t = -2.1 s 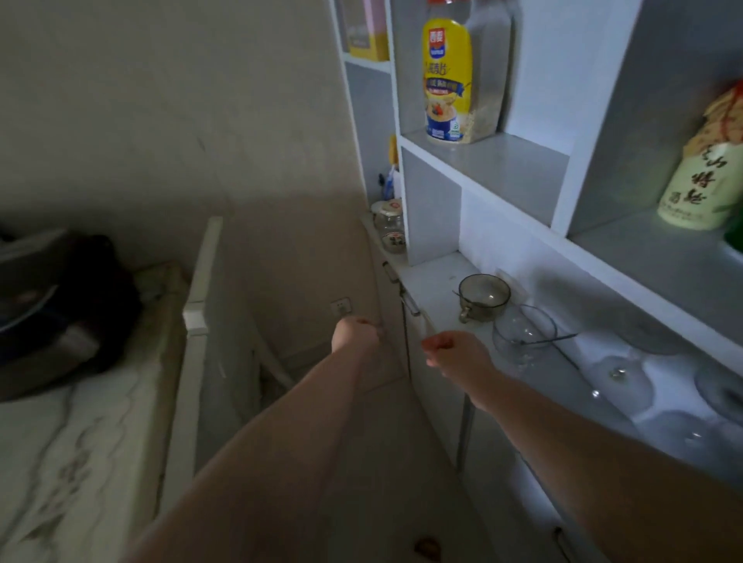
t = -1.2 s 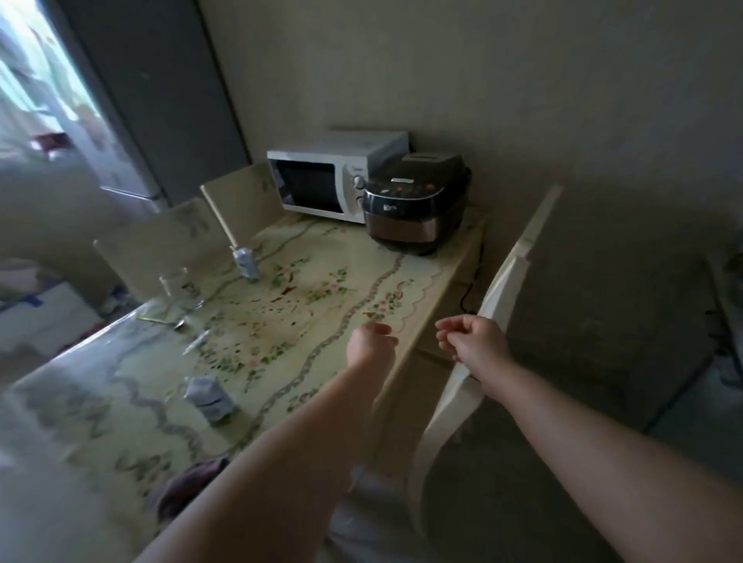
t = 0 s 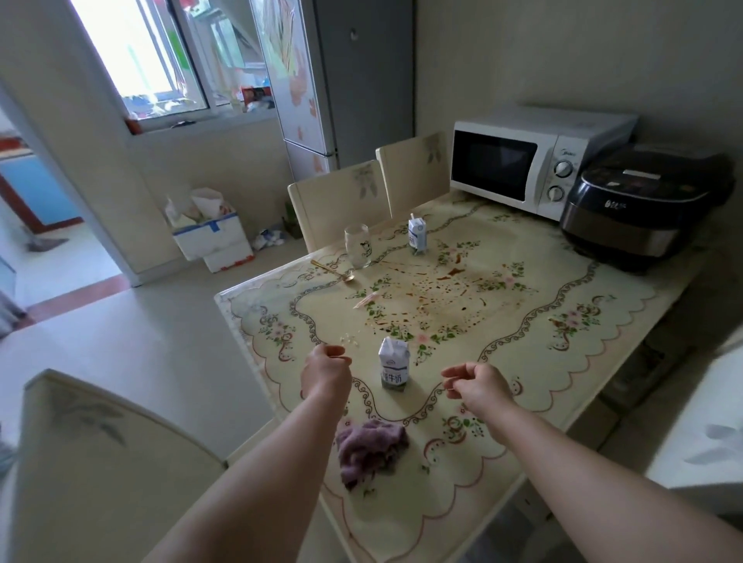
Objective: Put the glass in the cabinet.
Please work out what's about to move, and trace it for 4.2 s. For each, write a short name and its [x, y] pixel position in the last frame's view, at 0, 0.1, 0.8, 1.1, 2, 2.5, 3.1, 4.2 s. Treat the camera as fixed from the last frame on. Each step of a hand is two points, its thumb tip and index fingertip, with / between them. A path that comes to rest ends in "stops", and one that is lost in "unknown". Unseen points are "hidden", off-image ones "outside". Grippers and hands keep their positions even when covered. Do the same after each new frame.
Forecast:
clear drinking glass: [359, 246] [359, 246] [359, 246] [359, 246] [359, 246] [358, 243] [371, 246] [409, 260]
gold spoon: [332, 270] [332, 270] [332, 270] [332, 270] [332, 270] [332, 270] [333, 272] [357, 212]
left hand: [335, 365]/[342, 349] [333, 366]/[339, 352] [346, 364]/[349, 353] [339, 329]/[339, 322] [324, 276]/[325, 275] [325, 266]/[323, 269] [337, 263]/[326, 269] [359, 211]/[361, 208]
right hand: [461, 383]/[444, 378] [462, 390]/[445, 385] [470, 372]/[455, 365] [445, 315]/[433, 312] [361, 241]/[371, 228] [353, 246]/[361, 228] [369, 249]/[370, 228] [400, 272]/[416, 242]

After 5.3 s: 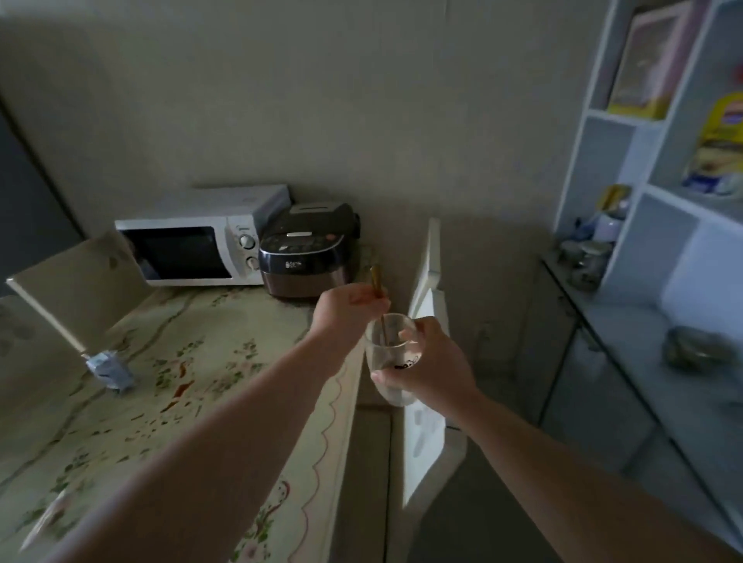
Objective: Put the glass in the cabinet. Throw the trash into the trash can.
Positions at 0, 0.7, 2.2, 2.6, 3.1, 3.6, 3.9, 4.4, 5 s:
clear drinking glass: [394, 358] [625, 323] [654, 295] [660, 293] [659, 285] [670, 295] [670, 295] hidden hidden
gold spoon: [380, 304] [619, 280] [661, 278] [671, 280] [669, 279] [682, 280] [682, 280] hidden hidden
left hand: [391, 302]/[387, 293] [558, 259]/[568, 287] [579, 261]/[583, 276] [580, 266]/[583, 281] [587, 256]/[590, 274] [532, 251]/[542, 272] [458, 269]/[470, 284] [310, 352]/[323, 357] [113, 503]/[126, 496]
right hand: [369, 374]/[402, 331] [597, 329]/[624, 300] [636, 298]/[670, 297] [638, 298]/[675, 296] [641, 298]/[665, 303] [587, 294]/[586, 294] [514, 292]/[511, 292] [371, 331]/[372, 329] [280, 420]/[283, 413]

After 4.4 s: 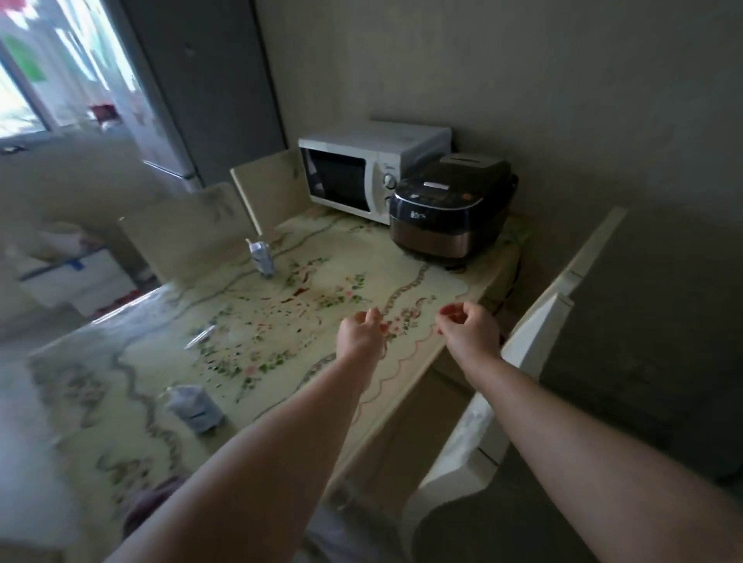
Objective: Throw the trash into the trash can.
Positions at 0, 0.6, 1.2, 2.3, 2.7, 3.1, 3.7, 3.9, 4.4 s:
clear plastic straw wrapper: [200, 337] [200, 337] [200, 337] [200, 337] [200, 337] [200, 337] [201, 333] [205, 335] [216, 321]
left hand: [371, 306]/[384, 315] [203, 351]/[214, 351] [180, 352]/[192, 352] [302, 315]/[308, 320] [284, 312]/[287, 318] [200, 326]/[203, 335] [195, 330]/[191, 333] [199, 334]/[194, 334] [214, 321]/[210, 324]
right hand: [440, 311]/[444, 310] [331, 352]/[336, 348] [310, 365]/[310, 364] [372, 329]/[377, 324] [335, 308]/[340, 309] [272, 300]/[265, 301] [231, 304]/[224, 307] [235, 306]/[228, 305] [237, 309]/[233, 309]

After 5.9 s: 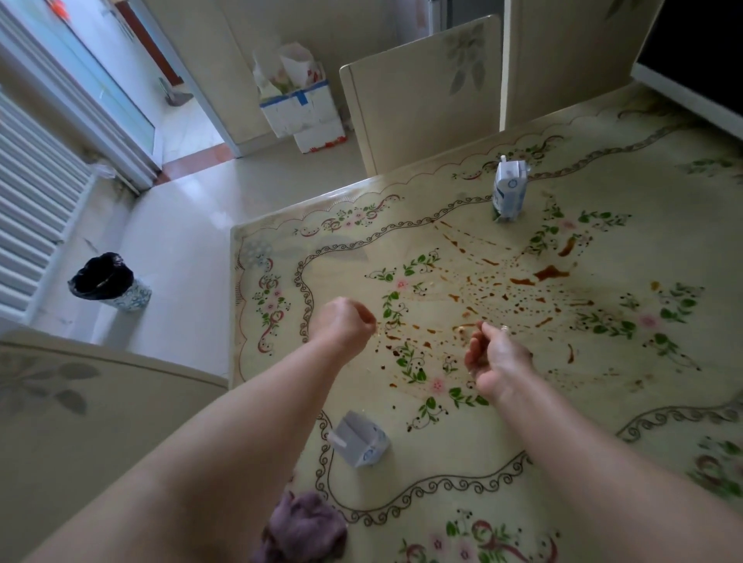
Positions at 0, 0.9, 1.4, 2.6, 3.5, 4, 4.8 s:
clear plastic straw wrapper: [474, 337] [507, 360] [439, 347] [412, 357] [414, 359] [416, 362] [408, 359]
small pale scraps: [343, 353] [343, 353] [343, 353] [350, 350] [360, 348] [365, 351] [404, 340]
left hand: [376, 323]/[376, 322] [477, 313]/[471, 311] [352, 309]/[360, 304] [345, 357]/[353, 345] [359, 352]/[362, 342] [363, 347]/[364, 347] [406, 334]/[410, 330]
right hand: [480, 326]/[470, 330] [504, 329]/[495, 326] [437, 317]/[424, 317] [412, 324]/[396, 325] [414, 329]/[397, 329] [415, 330]/[399, 331] [407, 321]/[383, 326]

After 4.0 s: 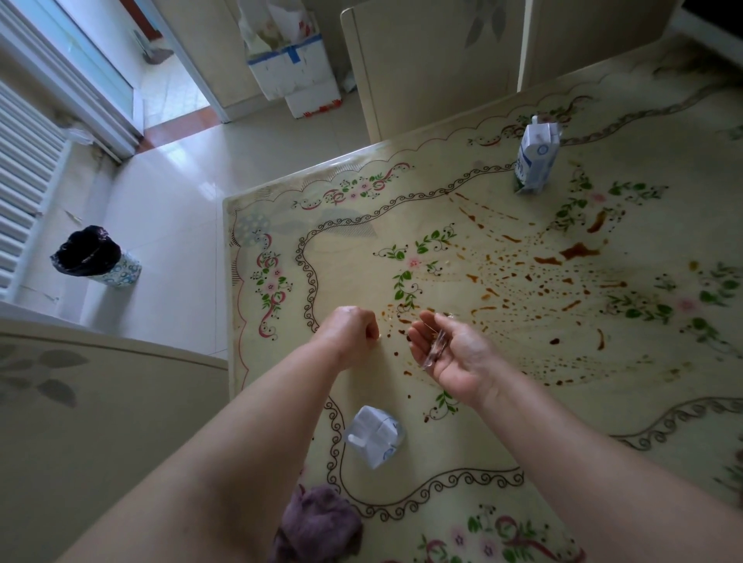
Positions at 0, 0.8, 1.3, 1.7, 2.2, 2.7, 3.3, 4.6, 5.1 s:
small white milk carton: [374, 436] [374, 436] [374, 436] [374, 436] [379, 433] [320, 471] outside outside outside
clear plastic straw wrapper: [435, 351] [427, 347] [444, 364] [464, 407] [481, 535] outside outside outside outside
small pale scraps: [376, 337] [426, 329] [448, 362] [470, 410] [487, 545] outside outside outside outside
left hand: [373, 332]/[374, 332] [426, 322]/[430, 317] [369, 304]/[395, 302] [379, 404]/[360, 353] [390, 471]/[359, 394] [304, 513]/[247, 432] outside outside outside
right hand: [434, 315]/[416, 317] [425, 306]/[398, 311] [441, 329]/[424, 332] [463, 365]/[445, 372] [489, 480]/[468, 486] [410, 536]/[385, 542] outside outside outside

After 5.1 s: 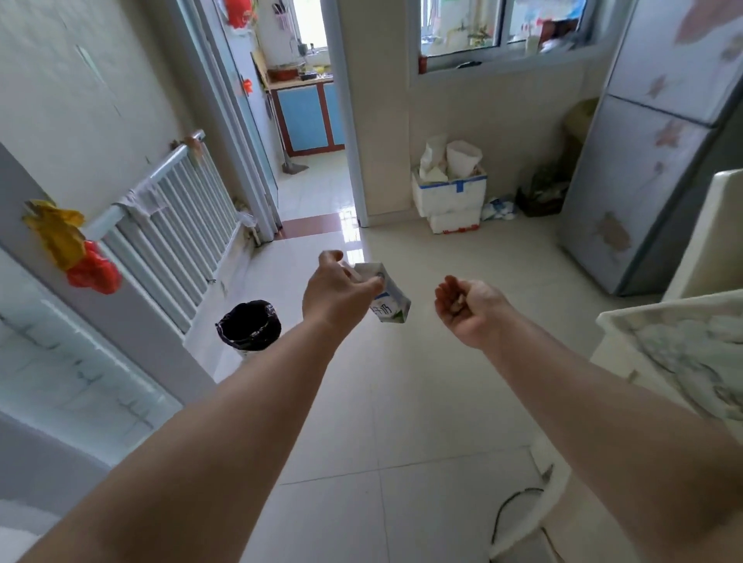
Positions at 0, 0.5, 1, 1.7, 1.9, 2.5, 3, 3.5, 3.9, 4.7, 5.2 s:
small white milk carton: [382, 293] [439, 232] [505, 213] [557, 187] [508, 182] [372, 191] [278, 223] [214, 240] [203, 246] [204, 233] [204, 233]
clear plastic straw wrapper: [457, 303] [494, 252] [557, 253] [597, 209] [543, 193] [417, 183] [332, 205] [269, 227] [247, 231] [237, 242] [235, 247]
small pale scraps: [459, 302] [495, 251] [559, 252] [598, 209] [544, 192] [417, 183] [333, 204] [269, 227] [247, 231] [238, 242] [235, 247]
left hand: [381, 275]/[342, 250] [439, 213]/[424, 191] [508, 193]/[505, 174] [566, 170]/[564, 156] [515, 166]/[511, 154] [374, 177]/[355, 174] [276, 213]/[253, 217] [210, 235]/[185, 241] [199, 246]/[177, 252] [207, 262]/[192, 270] [190, 263]/[191, 266]
right hand: [458, 282]/[448, 280] [500, 239]/[490, 230] [568, 242]/[562, 231] [607, 202]/[600, 191] [551, 184]/[544, 177] [424, 170]/[408, 173] [328, 196]/[321, 197] [264, 220]/[257, 223] [242, 226]/[236, 227] [233, 240]/[227, 240] [231, 243]/[227, 245]

